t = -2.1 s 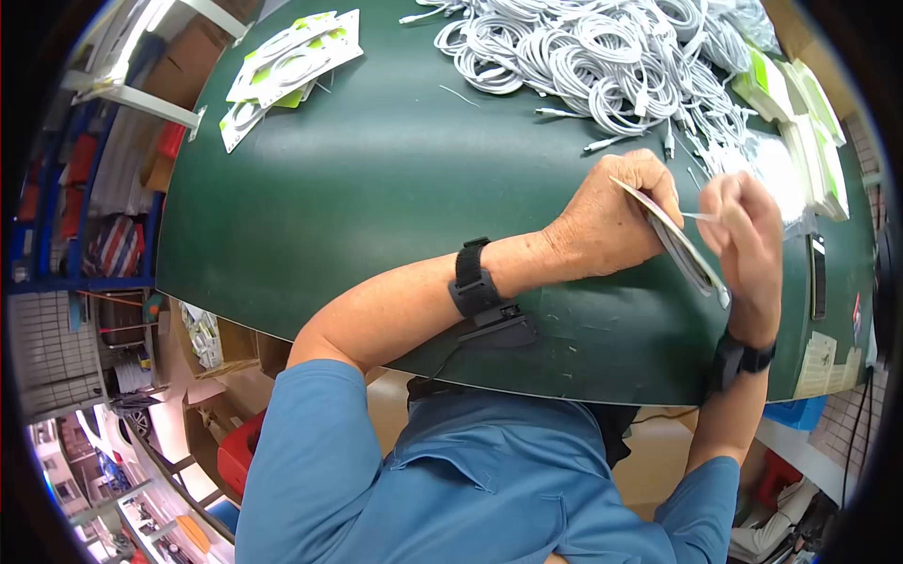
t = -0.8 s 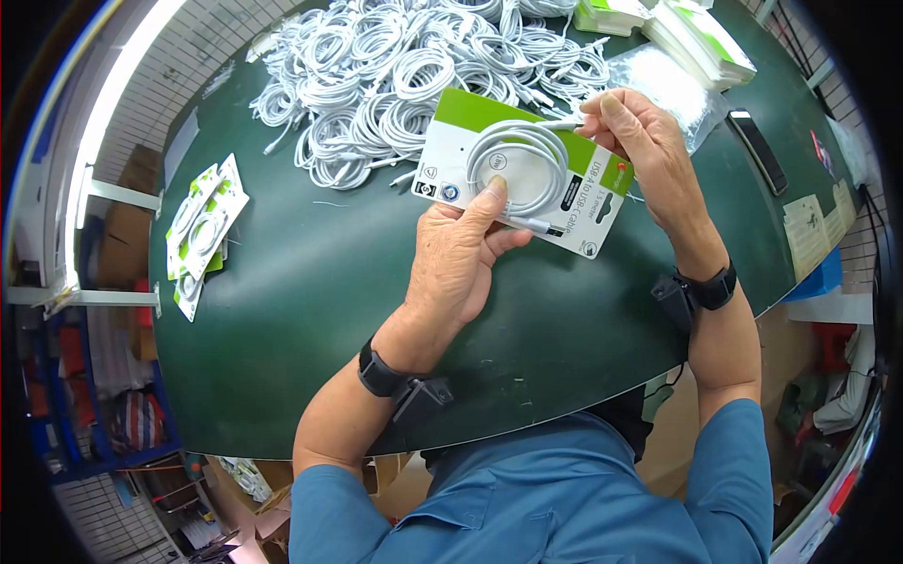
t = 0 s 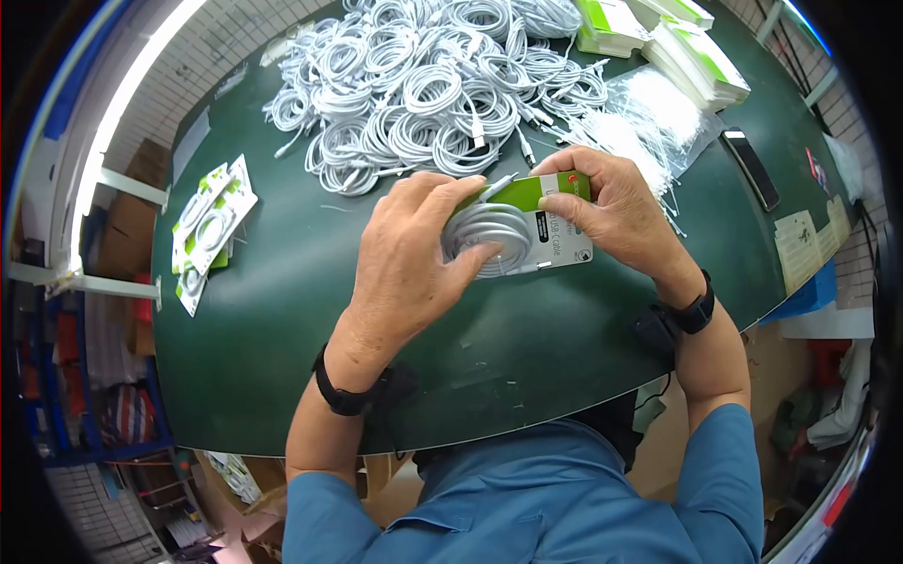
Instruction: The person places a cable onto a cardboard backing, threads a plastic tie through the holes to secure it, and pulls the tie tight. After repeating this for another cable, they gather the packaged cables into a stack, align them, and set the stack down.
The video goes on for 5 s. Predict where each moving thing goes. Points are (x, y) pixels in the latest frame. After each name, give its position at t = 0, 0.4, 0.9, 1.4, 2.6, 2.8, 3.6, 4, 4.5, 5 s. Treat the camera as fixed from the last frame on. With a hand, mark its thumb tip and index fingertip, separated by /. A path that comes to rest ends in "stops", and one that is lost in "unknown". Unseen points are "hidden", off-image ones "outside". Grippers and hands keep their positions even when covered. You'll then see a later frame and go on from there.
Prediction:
green and white cardboard backing card: (511, 226) (504, 241) (501, 238) (502, 235) (529, 240) (535, 249) (555, 269) stops
coiled white USB cable: (487, 237) (487, 248) (499, 243) (500, 241) (521, 252) (528, 258) (548, 280) stops
white plastic zip tie: hidden hidden hidden (484, 209) (506, 216) (511, 221) (538, 237) (536, 236) hidden hidden
white plastic zip tie: hidden hidden hidden hidden (577, 173) (567, 171) (576, 177) (554, 206) (542, 207) (539, 215)
left hand: (479, 244)/(476, 181) (475, 240)/(469, 216) (469, 242)/(479, 227) (471, 240)/(476, 225) (486, 253)/(496, 240) (492, 258)/(502, 245) (513, 278)/(523, 265) (515, 280)/(527, 266) (512, 274)/(524, 266) (507, 271)/(522, 265)
right hand: (543, 202)/(539, 179) (525, 219)/(524, 190) (521, 225)/(534, 212) (524, 223)/(538, 216) (590, 174)/(593, 163) (578, 180)/(586, 177) (577, 142)/(574, 148) (546, 175)/(548, 185) (539, 180)/(541, 187) (532, 193)/(535, 199)

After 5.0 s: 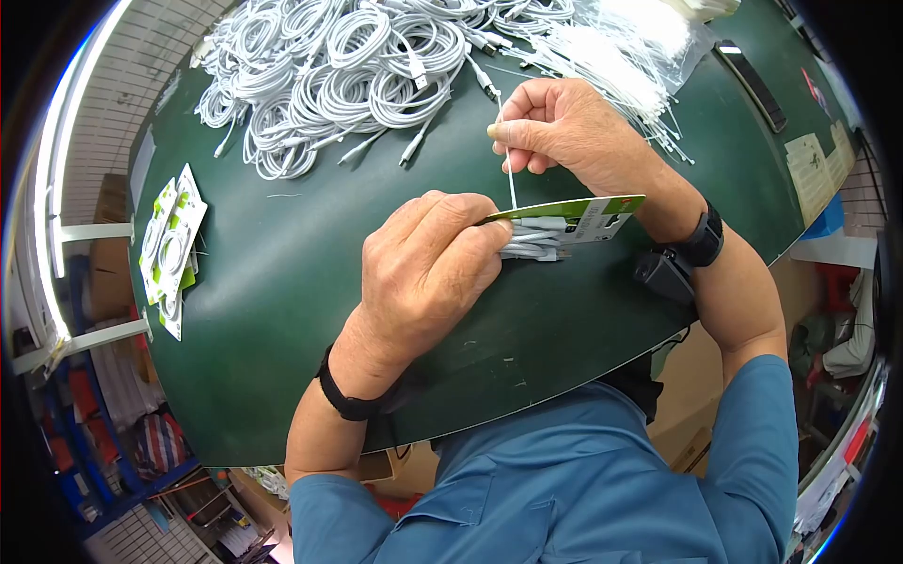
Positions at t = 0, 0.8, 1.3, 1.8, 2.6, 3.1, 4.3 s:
green and white cardboard backing card: (543, 226) (542, 225) (542, 224) (531, 222) (504, 244) (487, 247) (516, 264)
coiled white USB cable: (531, 240) (530, 239) (530, 240) (526, 240) (498, 253) (482, 243) (512, 257)
white plastic zip tie: (508, 158) (508, 158) (520, 228) (517, 260) (458, 166) (426, 158) (465, 169)
left hand: (476, 237)/(492, 230) (477, 236)/(493, 229) (479, 234)/(493, 229) (481, 241)/(487, 236) (457, 239)/(462, 217) (450, 231)/(460, 200) (471, 238)/(470, 226)
right hand: (495, 131)/(501, 138) (495, 136)/(501, 140) (498, 189)/(503, 190) (500, 176)/(498, 182) (534, 100)/(517, 83) (497, 212)/(490, 190) (479, 178)/(492, 176)

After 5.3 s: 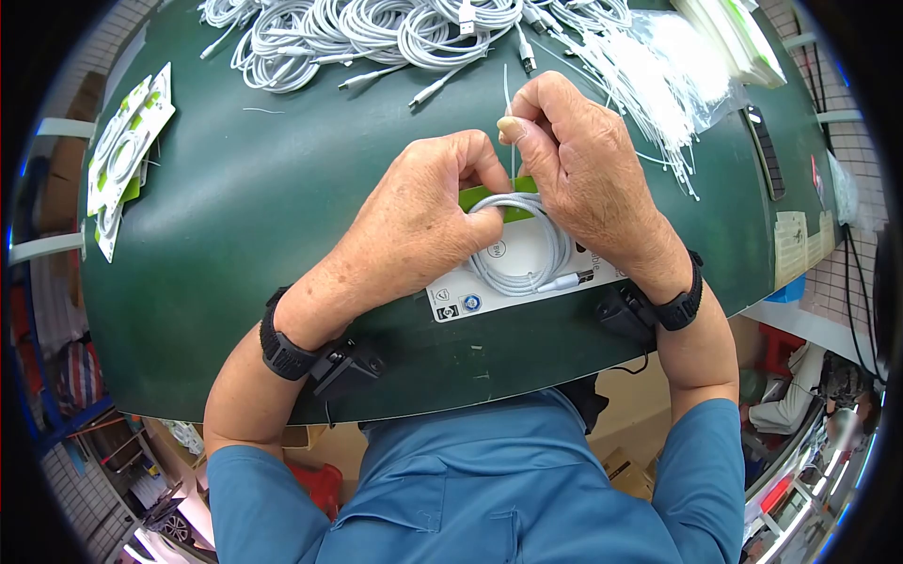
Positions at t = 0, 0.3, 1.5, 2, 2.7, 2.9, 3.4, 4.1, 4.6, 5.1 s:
green and white cardboard backing card: (519, 251) (515, 248) (500, 235) (487, 227) (472, 213) (474, 215) (486, 228) (470, 236) stops
coiled white USB cable: (519, 244) (515, 242) (499, 232) (492, 222) (476, 207) (477, 210) (489, 224) (479, 232) stops
white plastic zip tie: (533, 282) (529, 280) (516, 272) (507, 265) (493, 251) (494, 251) (507, 270) (495, 282) stops
white plastic zip tie: (511, 134) (511, 133) (525, 212) (505, 179) (502, 175) (505, 181) (507, 187) (495, 202) stops
left hand: (482, 213)/(485, 200) (478, 212)/(484, 198) (473, 198)/(488, 184) (464, 188)/(480, 177) (440, 175)/(459, 163) (442, 178)/(460, 166) (461, 184)/(474, 174) (450, 200)/(474, 188) stops
right hand: (510, 123)/(522, 126) (511, 125)/(519, 122) (535, 217)/(505, 196) (522, 187)/(515, 178) (527, 208)/(494, 185) (535, 216)/(509, 194) (522, 219)/(501, 203) (519, 257)/(491, 241) (523, 270)/(496, 248) (515, 263)/(497, 253)

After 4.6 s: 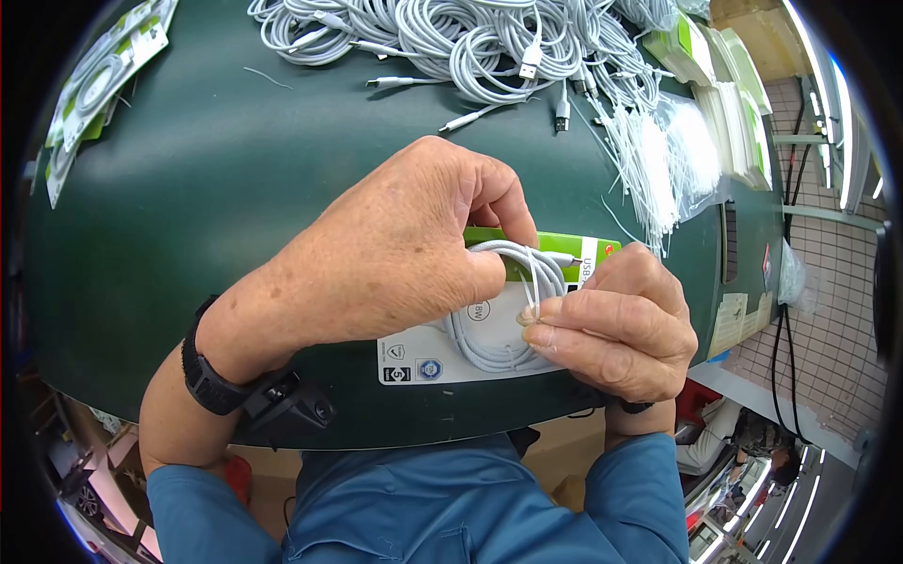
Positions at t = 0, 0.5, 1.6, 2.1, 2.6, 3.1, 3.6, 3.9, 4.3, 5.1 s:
green and white cardboard backing card: (497, 306) (499, 306) (511, 311) (542, 299) (554, 300) (564, 302) (552, 325) (566, 332) (584, 304) (564, 168)
coiled white USB cable: (505, 306) (506, 305) (510, 311) (526, 298) (533, 300) (538, 307) (531, 329) (550, 336) (560, 314) (539, 201)
white plastic zip tie: (511, 360) (509, 358) (518, 359) (537, 357) (544, 361) (546, 362) hidden hidden hidden hidden
white plastic zip tie: (533, 286) (528, 284) (534, 272) (536, 252) (533, 246) (542, 256) (549, 235) (544, 250) (546, 214) hidden
left hand: (482, 266)/(504, 255) (486, 266)/(505, 256) (503, 276)/(521, 264) (505, 254)/(535, 235) (507, 251)/(540, 233) (518, 265)/(545, 248) (492, 305)/(563, 275) (519, 338)/(573, 306) (516, 289)/(579, 266) (537, 172)/(576, 119)
right hand: (537, 348)/(532, 334) (530, 340)/(528, 337) (535, 319)/(536, 306) (658, 184)/(664, 160) (606, 276)/(535, 209) (576, 290)/(554, 250) (568, 226)/(574, 227) (570, 237)/(580, 237) (567, 221)/(568, 216) (571, 228)/(553, 163)

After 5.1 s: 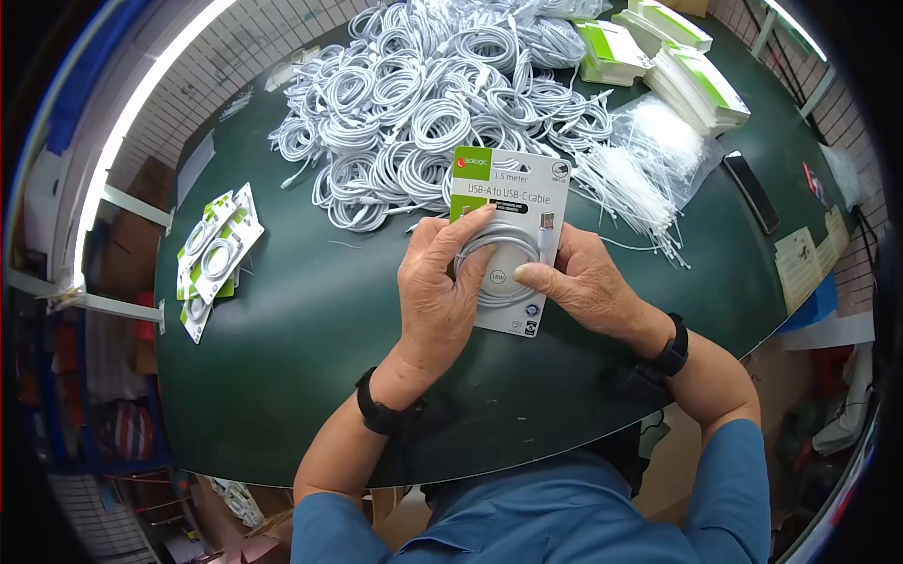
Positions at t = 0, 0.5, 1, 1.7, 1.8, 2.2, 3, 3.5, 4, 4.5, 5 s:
green and white cardboard backing card: (504, 240) (502, 228) (506, 229) (510, 226) (509, 227) (523, 219) (542, 210) (539, 210) (558, 196) (548, 210) (537, 229)
coiled white USB cable: (498, 265) (507, 256) (509, 253) (501, 254) (503, 255) (524, 241) (549, 235) (548, 235) (565, 222) (553, 239) (537, 242)
left hand: (492, 250)/(490, 211) (500, 237)/(498, 216) (506, 230)/(500, 212) (493, 229)/(493, 216) (492, 230)/(493, 217) (505, 237)/(454, 177) (531, 292)/(548, 260) (549, 295)/(561, 286) (527, 243)/(514, 211) (542, 257)/(545, 242) (520, 247)/(506, 163)
right hand: (518, 271)/(505, 238) (520, 253)/(536, 183) (530, 237)/(527, 210) (521, 240)/(525, 222) (521, 239)/(524, 220) (537, 224)/(542, 178) (554, 205)/(556, 182) (551, 213)/(553, 196) (568, 194)/(571, 172) (556, 218)/(561, 190) (559, 239)/(557, 179)

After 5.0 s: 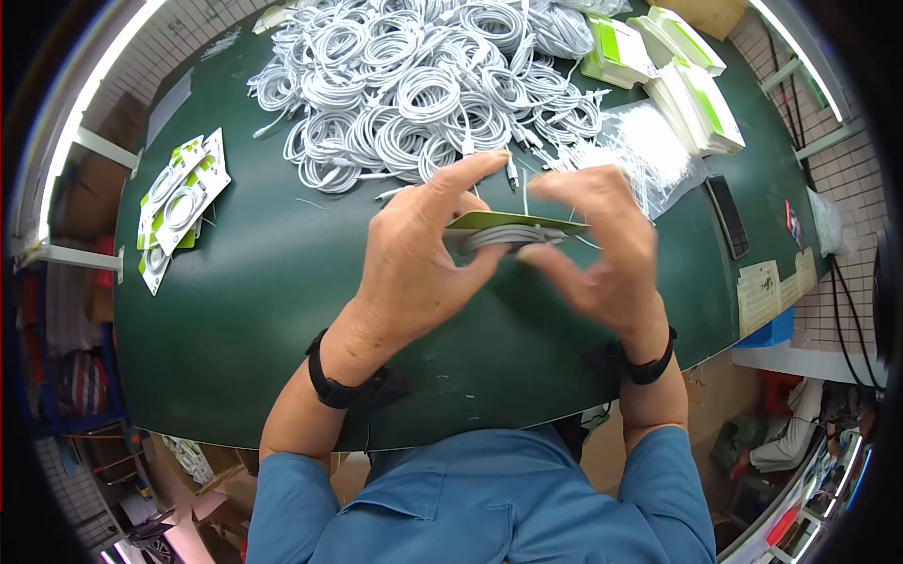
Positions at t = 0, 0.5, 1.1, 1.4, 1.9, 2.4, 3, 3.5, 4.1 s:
green and white cardboard backing card: (514, 226) (500, 218) (463, 184) (466, 187) (463, 189) (483, 261) (478, 251) (470, 247) (463, 239)
coiled white USB cable: (511, 238) (504, 228) (469, 200) (475, 206) (471, 209) hidden hidden hidden hidden
white plastic zip tie: (525, 193) hidden hidden hidden hidden (425, 197) (420, 188) (414, 189) hidden
white plastic zip tie: (599, 248) (599, 248) (599, 248) (593, 243) (552, 215) (562, 208) (565, 191) (539, 195) (547, 185)
left hand: (492, 238)/(495, 156) (495, 219)/(476, 172) (447, 191)/(436, 164) (462, 201)/(446, 175) (458, 206)/(462, 190) (476, 285)/(487, 257) (477, 282)/(486, 251) (478, 278)/(481, 246) (472, 270)/(473, 239)
right hand: (533, 239)/(544, 183) (529, 226)/(534, 194) (591, 226)/(596, 219) (605, 252)/(612, 249) (557, 219)/(566, 215) (562, 200)/(547, 194) (553, 196)/(544, 192) (539, 210)/(542, 206) (548, 200)/(554, 201)

